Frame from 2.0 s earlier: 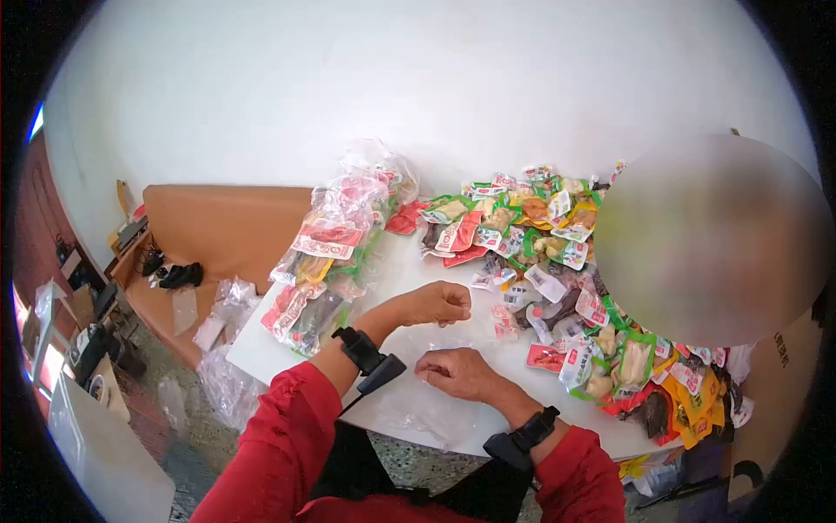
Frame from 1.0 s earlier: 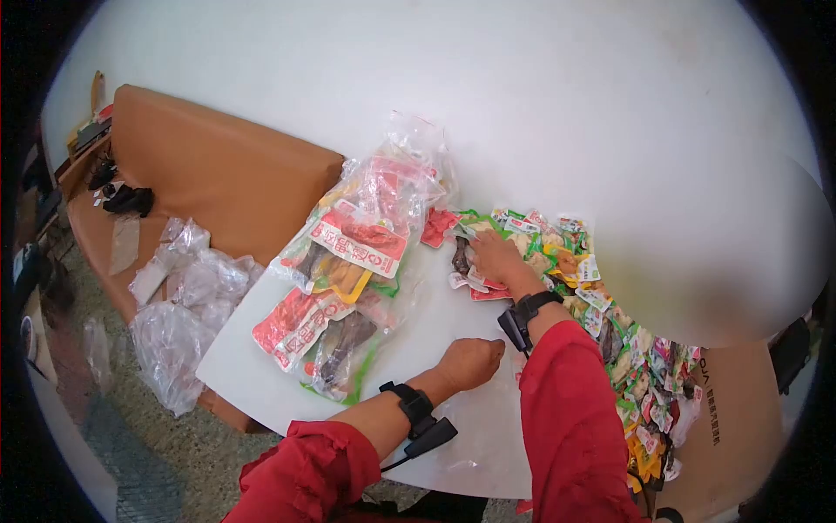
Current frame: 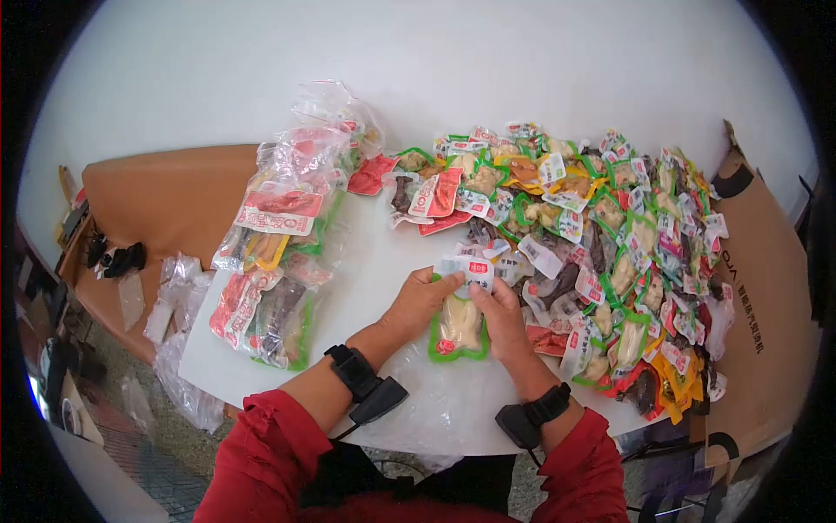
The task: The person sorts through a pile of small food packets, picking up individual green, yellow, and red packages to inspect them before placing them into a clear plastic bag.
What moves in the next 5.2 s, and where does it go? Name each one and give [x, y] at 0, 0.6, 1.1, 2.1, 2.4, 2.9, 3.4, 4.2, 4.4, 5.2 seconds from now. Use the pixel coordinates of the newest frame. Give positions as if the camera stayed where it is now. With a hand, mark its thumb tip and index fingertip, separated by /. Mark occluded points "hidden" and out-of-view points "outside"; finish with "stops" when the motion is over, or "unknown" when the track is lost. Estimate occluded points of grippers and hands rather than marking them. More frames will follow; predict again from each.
large light-green food packet: [461, 311] [478, 315] [474, 318] [474, 318] [476, 317] [476, 317] [482, 312] stops
left hand: [460, 277]/[465, 278] [462, 275]/[468, 284] [462, 285]/[466, 287] [446, 260]/[466, 279] [456, 269]/[468, 286] [450, 260]/[468, 279] [466, 289]/[471, 293] [481, 317]/[485, 310] [478, 317]/[484, 311] unknown
right hand: [474, 287]/[467, 284] [487, 282]/[486, 292] [485, 282]/[485, 294] [485, 280]/[485, 293] [487, 279]/[485, 290] [486, 280]/[486, 293] [498, 274]/[490, 279] stops

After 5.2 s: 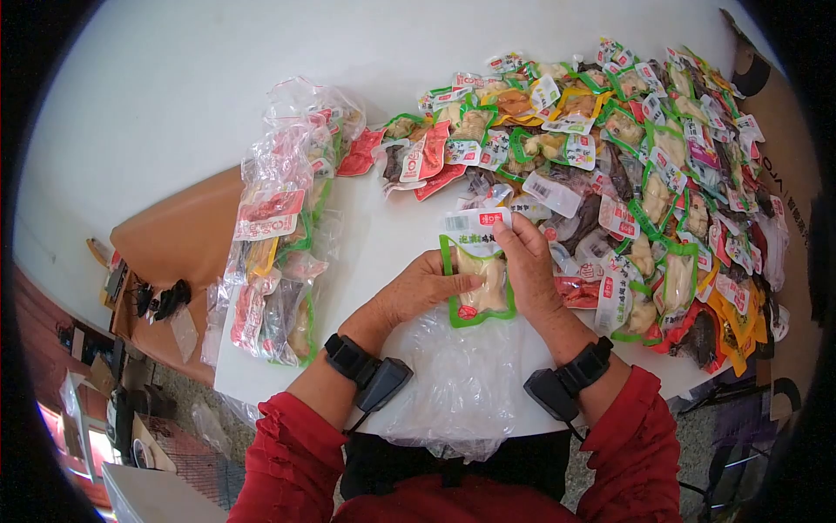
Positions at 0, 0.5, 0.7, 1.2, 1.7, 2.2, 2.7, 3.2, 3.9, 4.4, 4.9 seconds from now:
clear plastic bag: [452, 377] [452, 377] [452, 377] [452, 377] [452, 377] [452, 377] [452, 377] [452, 377] [452, 377] [452, 377] [433, 371]
large light-green food packet: [478, 269] [478, 269] [478, 269] [447, 240] [465, 234] [480, 275] [481, 278] [480, 278] [481, 281] [482, 282] [492, 270]
right hand: [499, 224]/[491, 232] [509, 222]/[499, 221] [510, 223]/[505, 218] [476, 244]/[481, 215] [491, 228]/[477, 230] [491, 228]/[483, 239] [498, 224]/[485, 235] [498, 224]/[483, 229] [494, 229]/[480, 227] [497, 225]/[487, 236] [500, 225]/[514, 230]

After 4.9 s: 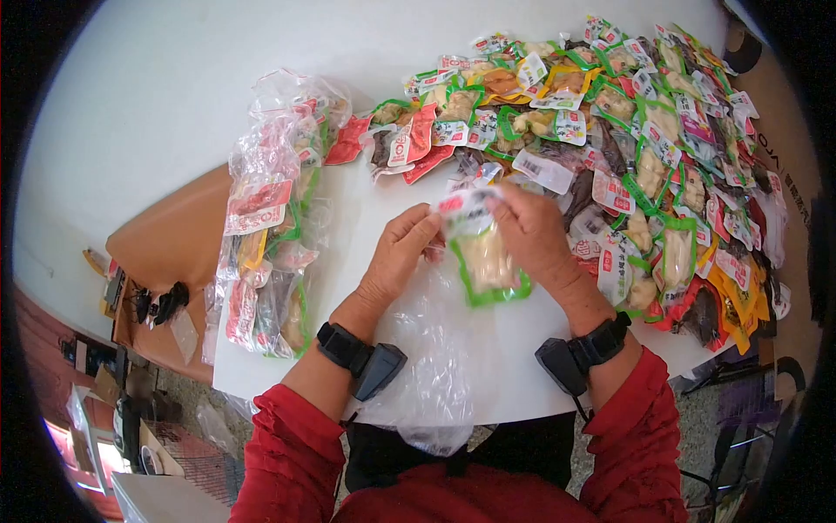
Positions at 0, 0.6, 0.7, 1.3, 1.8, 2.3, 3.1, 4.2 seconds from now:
clear plastic bag: [428, 356] [457, 363] [457, 360] [436, 349] [417, 353] [427, 338] [457, 339] [444, 368]
large light-green food packet: [483, 248] [506, 167] [480, 197] [440, 325] [442, 360] stops
small dark-green food packet: [389, 112] [389, 112] [389, 112] [389, 112] [389, 112] [389, 112] [385, 101] [455, 249]
left hand: [440, 222]/[448, 224] [483, 288]/[488, 279] [480, 279]/[478, 269] [459, 245]/[448, 243] [449, 238]/[440, 236] [440, 236]/[435, 241] [458, 252]/[457, 249] [439, 223]/[451, 225]
right hand: [490, 203]/[504, 207] [547, 164]/[541, 152] [523, 180]/[516, 169] [466, 256]/[459, 267] [474, 304]/[468, 305] [383, 129]/[387, 127] [390, 107]/[379, 89] [462, 216]/[459, 217]

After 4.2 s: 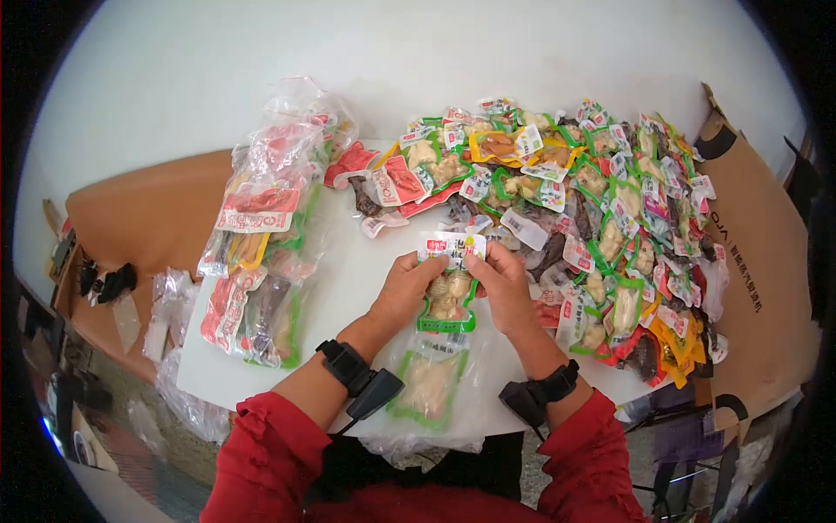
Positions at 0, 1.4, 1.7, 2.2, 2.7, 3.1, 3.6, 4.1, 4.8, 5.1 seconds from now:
small dark-green food packet: [449, 284] [450, 295] [450, 291] [443, 297] [443, 297] [445, 297] [449, 295] [455, 288] [450, 283] [458, 311]
left hand: [443, 260]/[450, 264] [445, 255]/[454, 265] [457, 272]/[459, 265] [445, 269]/[452, 272] [447, 263]/[456, 270] [446, 261]/[456, 268] [454, 270]/[456, 269] [452, 272]/[457, 273] [453, 280]/[456, 268] [466, 290]/[458, 271]
right hand: [468, 258]/[463, 258] [479, 261]/[467, 268] [478, 261]/[468, 269] [467, 268]/[457, 269] [462, 269]/[454, 263] [464, 269]/[457, 268] [469, 266]/[459, 267] [482, 260]/[468, 259] [472, 265]/[463, 251] [455, 271]/[455, 256]

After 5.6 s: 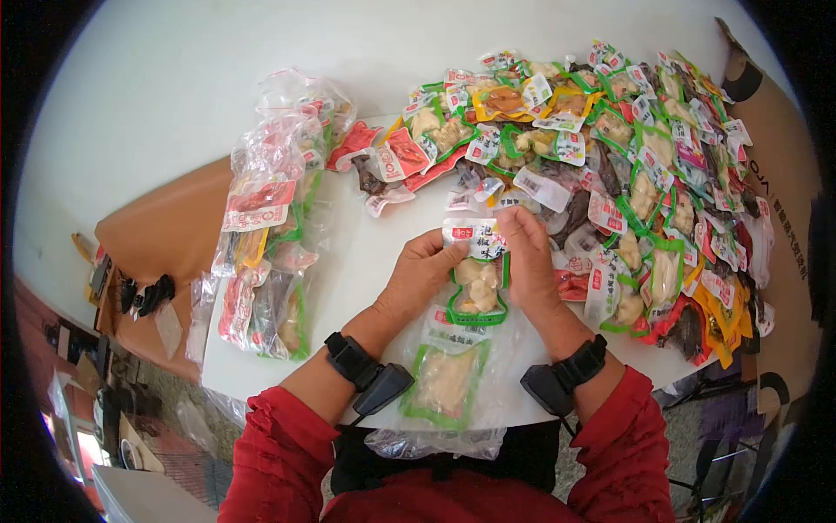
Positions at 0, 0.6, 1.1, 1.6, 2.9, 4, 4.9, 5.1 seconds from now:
clear plastic bag: [451, 382] [451, 382] [451, 382] [451, 382] [451, 382] [451, 382] [457, 356] [449, 347]
small dark-green food packet: [477, 272] [470, 268] [470, 268] [469, 267] [470, 267] [470, 268] [490, 217] [468, 248]
left hand: [465, 239]/[476, 236] [445, 228]/[461, 239] [446, 229]/[460, 242] [447, 228]/[463, 242] [461, 242]/[469, 232] [452, 243]/[465, 237] [460, 254]/[458, 251] [446, 240]/[443, 236]
right hand: [505, 215]/[498, 222] [489, 222]/[475, 223] [500, 219]/[481, 222] [504, 218]/[485, 222] [506, 217]/[486, 223] [502, 218]/[482, 224] [524, 201]/[514, 193] [505, 214]/[494, 202]

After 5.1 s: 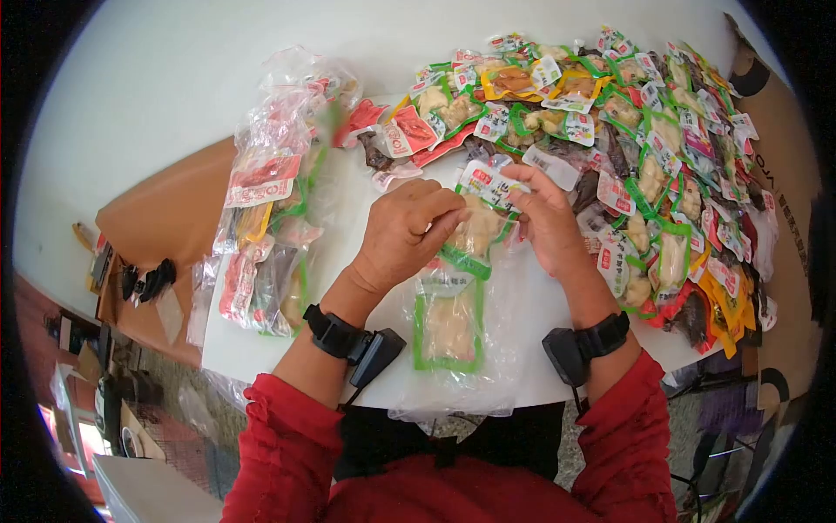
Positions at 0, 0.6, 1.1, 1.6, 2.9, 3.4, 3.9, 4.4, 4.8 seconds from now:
clear plastic bag: [460, 320] [445, 334] [453, 311] [458, 320] [467, 333] [459, 334] [464, 334] [463, 326] [463, 326]
small dark-green food packet: [479, 220] [422, 322] [427, 314] stops
yellow food packet: [398, 107] [398, 107] [398, 107] [398, 107] [410, 111] [411, 108] [400, 106] [422, 90] [504, 210]
red and white food packet: [410, 131] [410, 131] [410, 131] [403, 143] [396, 163] stops
left hand: [456, 212]/[454, 208] [462, 217]/[458, 213] [452, 210]/[450, 213] [457, 221]/[457, 224] [462, 226]/[463, 225] [460, 227]/[463, 219] [461, 228]/[465, 225] [438, 190]/[460, 200] [426, 180]/[461, 198]
right hand: [516, 189]/[504, 177] [477, 277]/[447, 259] [448, 182]/[446, 177] [377, 132]/[381, 125] [388, 142]/[401, 97] [385, 135]/[407, 88] [394, 128]/[397, 117] [440, 67]/[433, 65] [533, 149]/[524, 156]

